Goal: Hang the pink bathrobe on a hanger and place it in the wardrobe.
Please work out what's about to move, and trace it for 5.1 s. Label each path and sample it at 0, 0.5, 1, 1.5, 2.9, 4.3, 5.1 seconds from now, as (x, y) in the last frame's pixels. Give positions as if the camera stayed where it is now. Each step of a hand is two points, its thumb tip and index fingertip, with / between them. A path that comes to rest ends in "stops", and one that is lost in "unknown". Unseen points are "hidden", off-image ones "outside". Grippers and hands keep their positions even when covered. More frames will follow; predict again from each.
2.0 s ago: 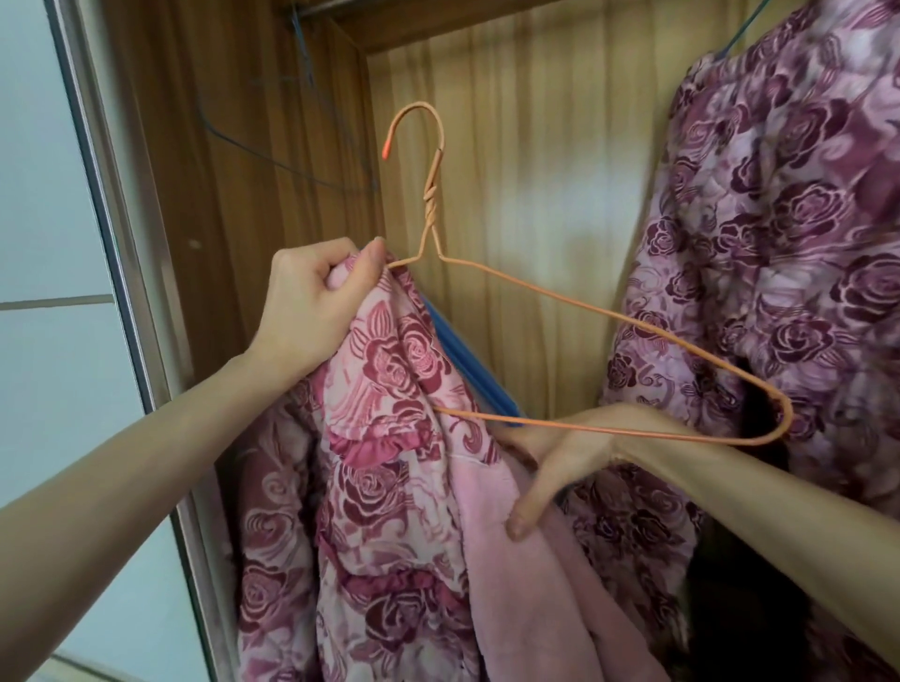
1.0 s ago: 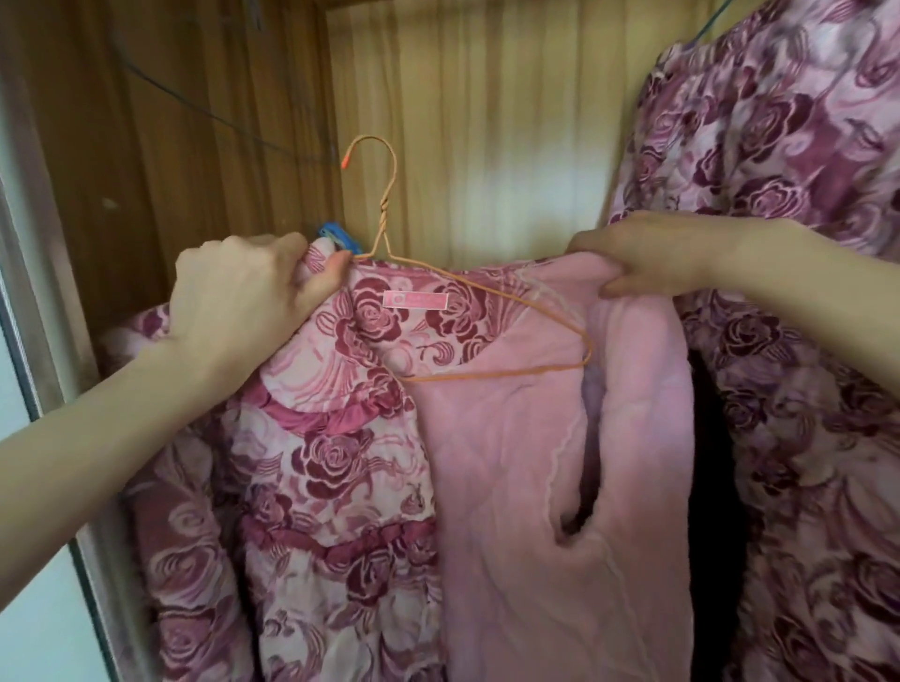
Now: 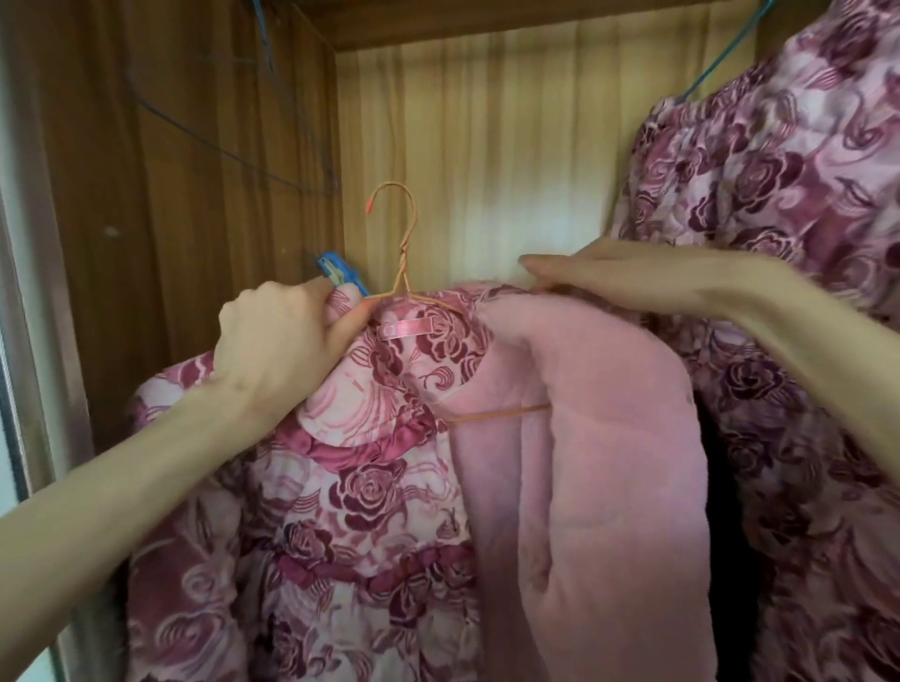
pink rose-patterned bathrobe: (429, 520) (448, 510) (499, 367) (487, 359) (532, 348) (642, 294) (680, 332)
orange wire hanger: (405, 298) (460, 279) (520, 68) (477, 83) (515, 70) outside (661, 9)
left hand: (376, 303)/(314, 326) (425, 275)/(357, 297) (467, 105)/(424, 112) (444, 85)/(418, 109) (469, 99)/(447, 109) (638, 136)/(587, 131) (643, 175)/(601, 158)
right hand: (521, 273)/(528, 319) (497, 324)/(537, 315) (572, 82)/(647, 106) (557, 32)/(553, 72) (582, 100)/(616, 101) outside (700, 48)/outside

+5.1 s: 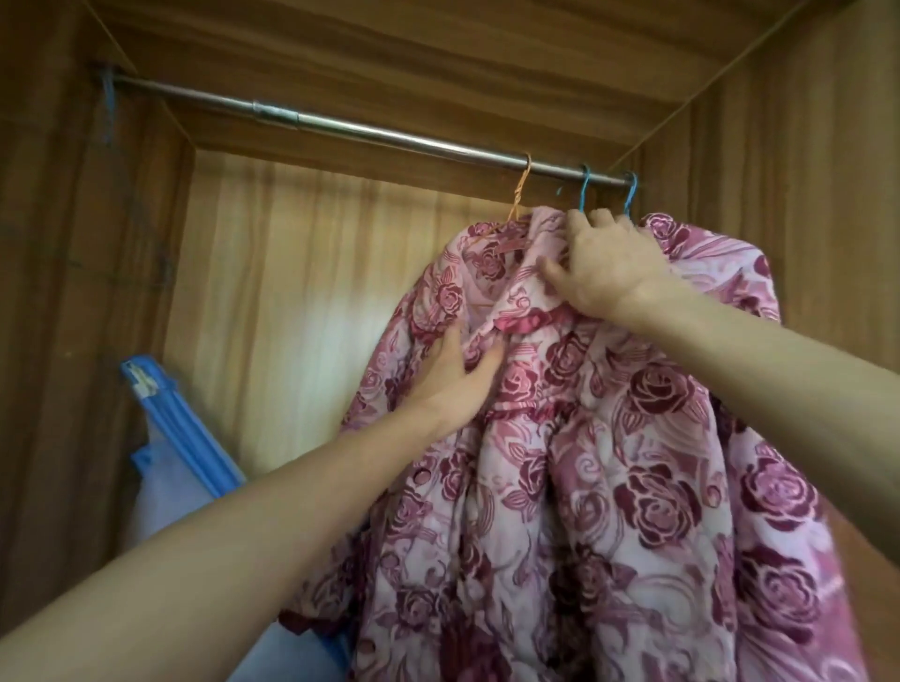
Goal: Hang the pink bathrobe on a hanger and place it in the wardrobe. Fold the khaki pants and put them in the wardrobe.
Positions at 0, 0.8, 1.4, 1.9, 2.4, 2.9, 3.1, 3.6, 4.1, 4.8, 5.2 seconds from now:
pink rose-patterned bathrobe: (534, 478) (457, 532) (457, 532) hidden hidden hidden hidden hidden hidden hidden hidden
left hand: (504, 338)/(467, 313) outside unknown
right hand: (542, 254)/(576, 228) outside unknown

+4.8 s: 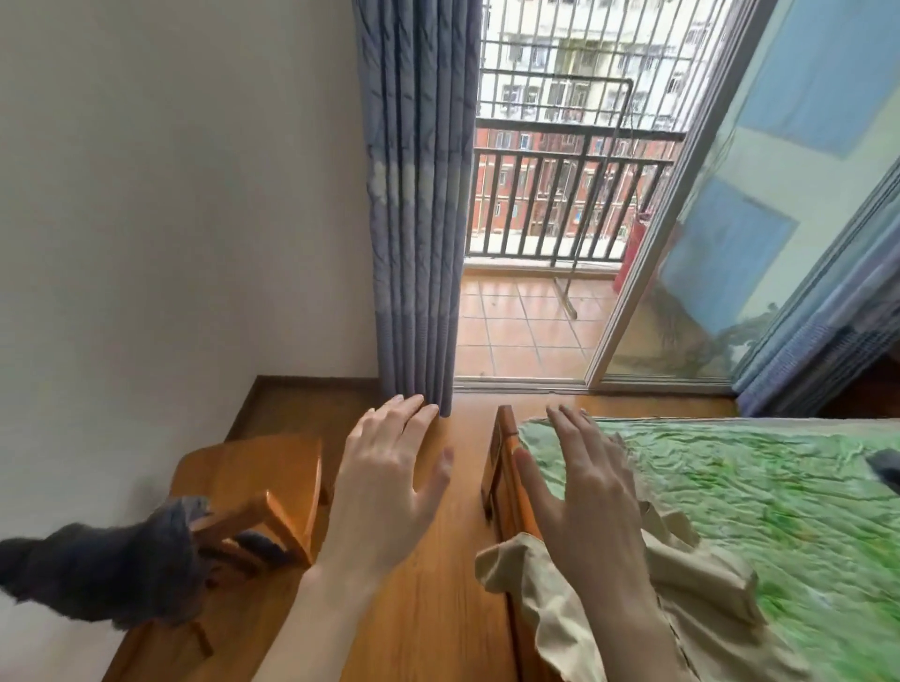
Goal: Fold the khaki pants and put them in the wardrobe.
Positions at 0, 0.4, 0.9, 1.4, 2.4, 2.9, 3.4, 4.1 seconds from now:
left hand: (451, 442)/(435, 404) (484, 326)/(474, 309) (535, 228)/(529, 216) (565, 206)/(564, 198) (673, 212)/(687, 213) (775, 256)/(798, 257) (834, 326)/(857, 336) (891, 463)/outside
right hand: (522, 449)/(551, 405) (523, 330)/(548, 312) (574, 223)/(591, 225) (593, 206)/(612, 206) (694, 218)/(718, 228) (785, 265)/(811, 287) (801, 319)/(811, 342) (818, 455)/(817, 485)

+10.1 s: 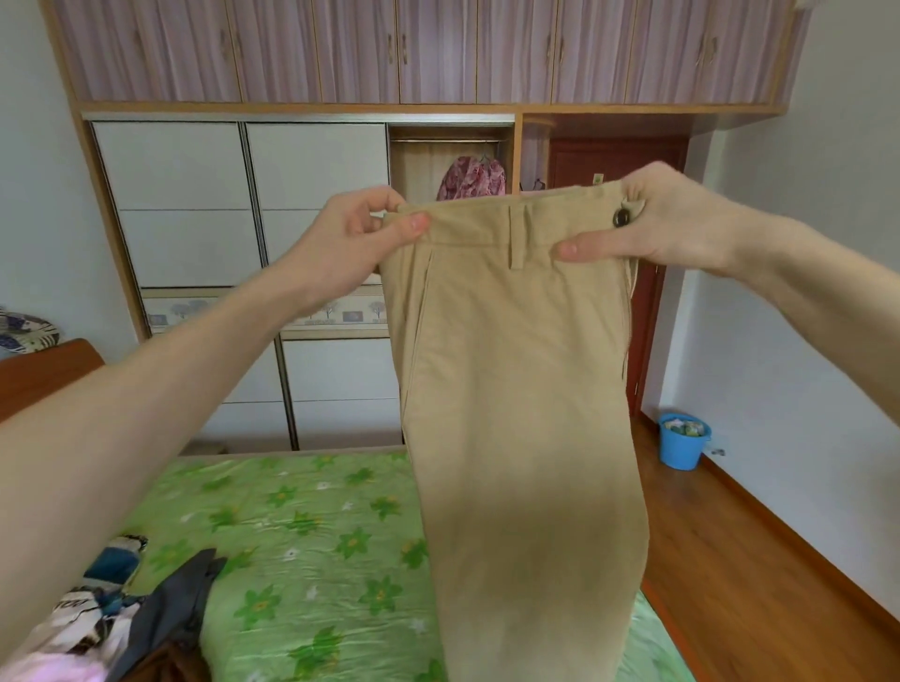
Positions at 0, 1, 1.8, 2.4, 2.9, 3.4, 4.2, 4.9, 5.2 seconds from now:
khaki pants: (527, 485) (448, 410) (453, 462) outside outside outside outside outside outside
left hand: (425, 221)/(413, 236) (402, 266)/(381, 262) (417, 441)/(414, 435) outside outside outside outside outside outside
right hand: (563, 254)/(548, 236) (460, 256)/(478, 252) (500, 438)/(490, 428) outside outside outside outside outside outside

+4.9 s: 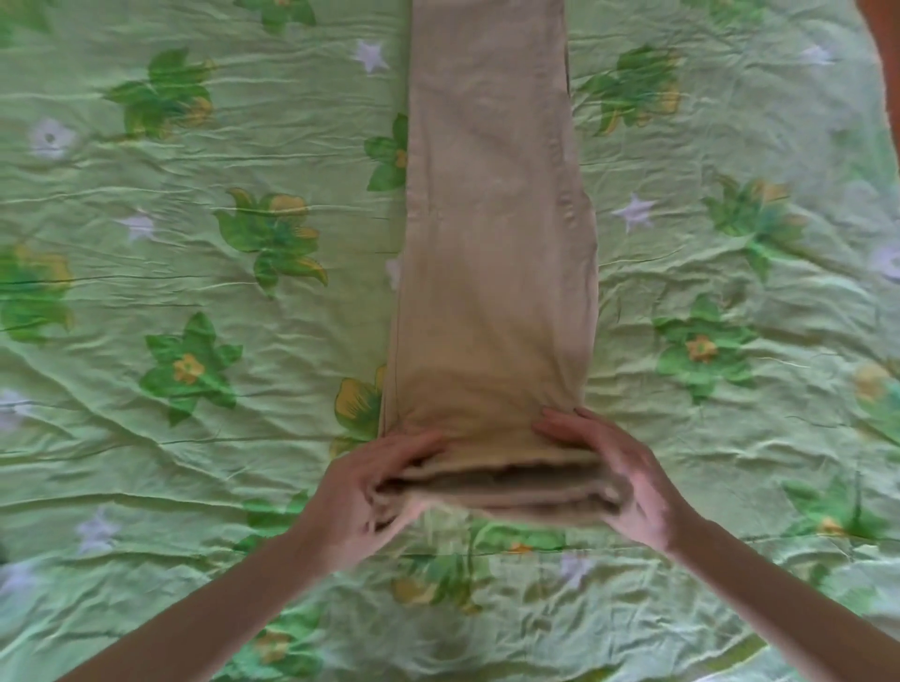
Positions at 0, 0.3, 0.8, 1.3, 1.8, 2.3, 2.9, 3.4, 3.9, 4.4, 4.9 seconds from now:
khaki pants: (492, 267) (495, 250) (494, 242) (494, 236) (493, 215) (489, 301) (483, 332) (482, 303) (478, 304) (478, 304) (478, 312)
left hand: (435, 487)/(444, 445) (421, 403)/(430, 393) (426, 370)/(402, 341) (493, 439)/(468, 342) (454, 432)/(473, 343) (444, 554)/(480, 471) (388, 493)/(377, 464) (386, 404)/(380, 426) (434, 456)/(434, 400) (449, 517)/(427, 427) (424, 511)/(431, 425)
right hand: (558, 482)/(545, 427) (580, 397)/(571, 379) (571, 362)/(609, 330) (522, 392)/(547, 327) (529, 445)/(534, 362) (558, 587)/(534, 522) (570, 516)/(584, 475) (564, 403)/(580, 402) (508, 460)/(524, 397) (505, 486)/(522, 412) (534, 507)/(528, 430)

